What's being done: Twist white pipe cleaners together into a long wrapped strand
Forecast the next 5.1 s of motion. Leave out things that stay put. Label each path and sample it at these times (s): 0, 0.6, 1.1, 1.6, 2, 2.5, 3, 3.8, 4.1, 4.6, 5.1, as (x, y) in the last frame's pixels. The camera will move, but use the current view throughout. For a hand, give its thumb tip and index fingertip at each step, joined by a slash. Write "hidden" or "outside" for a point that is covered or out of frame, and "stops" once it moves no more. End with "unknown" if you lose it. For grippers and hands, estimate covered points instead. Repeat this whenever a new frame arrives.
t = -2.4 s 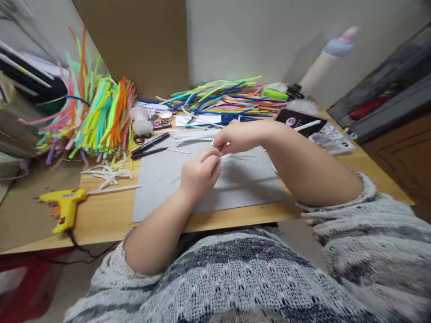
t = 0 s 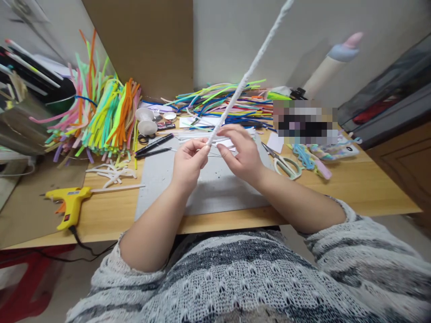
long white wrapped pipe cleaner strand: (240, 89) (241, 89) (286, 146) (221, 151) (289, 155) (235, 106) (237, 154) (249, 168) (322, 171) (259, 194) (330, 170)
left hand: (213, 146)/(208, 149) (212, 146)/(207, 150) (214, 156)/(218, 159) (209, 155)/(216, 156) (216, 155)/(215, 157) (217, 132)/(208, 119) (234, 160)/(233, 163) (242, 174)/(234, 177) (244, 189)/(244, 193) (247, 176)/(237, 178) (241, 189)/(240, 190)
right hand: (222, 147)/(216, 142) (217, 156)/(214, 161) (224, 143)/(222, 147) (217, 137)/(216, 141) (222, 155)/(222, 158) (242, 107)/(245, 115) (239, 151)/(239, 155) (261, 177)/(259, 178) (255, 165)/(247, 169) (272, 198)/(265, 203) (257, 171)/(247, 170)

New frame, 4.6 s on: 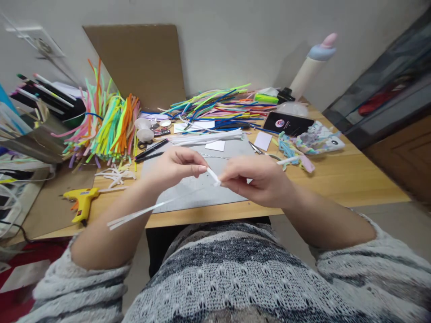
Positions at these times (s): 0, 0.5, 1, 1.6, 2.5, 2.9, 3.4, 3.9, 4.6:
long white wrapped pipe cleaner strand: (220, 184) (282, 162) (221, 170) (219, 188) (219, 190) (223, 169) (205, 150) (205, 154) (205, 156)
left hand: (211, 170)/(207, 173) (211, 182)/(213, 183) (217, 178)/(217, 183) (202, 166)/(206, 171) (204, 168)/(205, 172) (223, 179)/(223, 185) (208, 149)/(205, 148) (202, 150)/(201, 153) (203, 153)/(203, 155)
right hand: (225, 185)/(220, 190) (228, 167)/(222, 166) (227, 173)/(221, 172) (226, 189)/(221, 191) (229, 187)/(222, 191) (227, 171)/(219, 163) (207, 152)/(204, 149) (208, 155)/(207, 159) (206, 157)/(205, 161)

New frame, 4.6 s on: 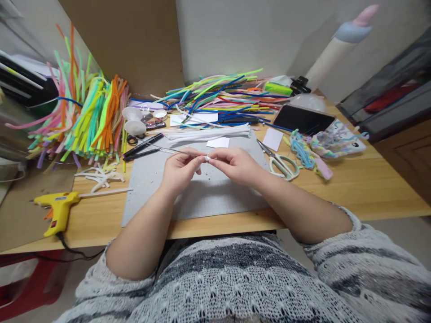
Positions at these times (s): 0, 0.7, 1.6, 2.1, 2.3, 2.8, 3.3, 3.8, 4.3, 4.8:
long white wrapped pipe cleaner strand: (207, 159) (207, 158) (208, 157) (209, 156) (263, 152) (215, 169) (269, 154) (280, 158) (275, 158) (267, 156)
left hand: (206, 156)/(205, 158) (206, 155)/(204, 155) (210, 158)/(205, 158) (204, 162)/(204, 163) (201, 168)/(202, 169) (211, 173)/(209, 177) (199, 172)/(203, 177) (217, 195)/(215, 196) (203, 183)/(204, 186) (183, 168)/(187, 170)
right hand: (210, 161)/(207, 165) (210, 159)/(209, 165) (208, 160)/(204, 161) (220, 159)/(209, 155) (214, 169)/(209, 170) (218, 174)/(214, 172) (220, 179)/(213, 182) (224, 164)/(216, 162) (223, 177)/(211, 173) (222, 187)/(211, 190)

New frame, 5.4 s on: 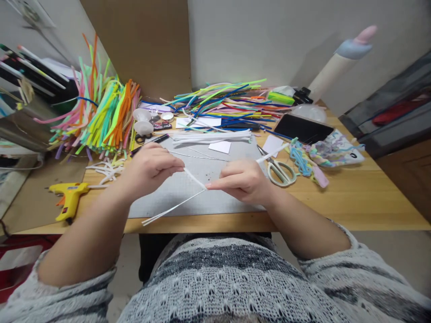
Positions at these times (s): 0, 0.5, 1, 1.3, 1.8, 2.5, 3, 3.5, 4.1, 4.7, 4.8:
long white wrapped pipe cleaner strand: (259, 161) (264, 161) (267, 163) (261, 161) (260, 162) (261, 160) (265, 159) (269, 162) (268, 161) (267, 161) (263, 161)
left hand: (180, 168)/(181, 172) (192, 186)/(194, 189) (205, 192)/(203, 195) (179, 164)/(182, 169) (190, 182)/(191, 185) (188, 175)/(188, 179) (197, 179)/(196, 181) (202, 184)/(198, 189) (195, 182)/(192, 183) (191, 181)/(191, 183) (183, 173)/(185, 178)
right hand: (218, 184)/(205, 190) (220, 172)/(207, 173) (225, 167)/(206, 164) (222, 177)/(203, 184) (219, 175)/(202, 177) (222, 179)/(207, 184) (225, 171)/(211, 172) (226, 167)/(212, 164) (225, 169)/(210, 169) (225, 171)/(210, 171) (224, 178)/(207, 183)

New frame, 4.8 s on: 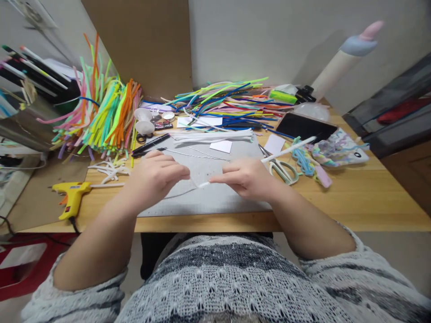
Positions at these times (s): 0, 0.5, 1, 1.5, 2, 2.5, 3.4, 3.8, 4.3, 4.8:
long white wrapped pipe cleaner strand: (264, 161) (266, 161) (272, 165) (271, 169) (218, 171) (265, 160) (262, 163) (262, 166) (215, 167) (226, 148)
left hand: (184, 173)/(186, 178) (195, 179)/(191, 181) (199, 181)/(198, 186) (204, 172)/(209, 170) (206, 169)/(198, 155) (206, 175)/(204, 183) (207, 176)/(205, 186) (203, 177)/(210, 174) (200, 171)/(195, 177) (188, 170)/(188, 174)
right hand: (225, 178)/(208, 183) (225, 171)/(211, 172) (226, 164)/(215, 161) (225, 169)/(215, 169) (225, 173)/(216, 174) (221, 171)/(219, 172) (216, 174)/(214, 176) (216, 173)/(213, 174) (219, 168)/(215, 167) (239, 143)/(239, 135)

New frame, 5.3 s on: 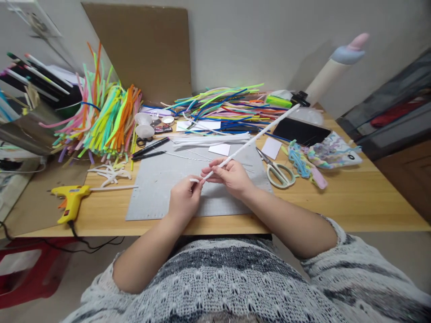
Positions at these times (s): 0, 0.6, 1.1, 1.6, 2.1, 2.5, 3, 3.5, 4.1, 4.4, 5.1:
long white wrapped pipe cleaner strand: (234, 154) (233, 154) (233, 152) (228, 147) (254, 177) (252, 171) (209, 178) (262, 177) (210, 178) (263, 175) (261, 175)
left hand: (203, 182)/(204, 184) (200, 182)/(201, 184) (200, 182)/(201, 185) (201, 175)/(198, 181) (197, 189)/(205, 186) (202, 184)/(199, 184) (207, 179)/(204, 178) (206, 184)/(207, 184) (206, 174)/(202, 179) (208, 184)/(207, 188) (210, 179)/(208, 183)
right hand: (211, 166)/(212, 165) (221, 153)/(218, 153) (227, 147)/(221, 148) (222, 154)/(219, 166) (210, 185)/(206, 186) (214, 185)/(204, 183) (215, 181)/(207, 179) (218, 175)/(212, 175) (217, 182)/(208, 181) (219, 174)/(214, 174) (217, 173)/(213, 174)

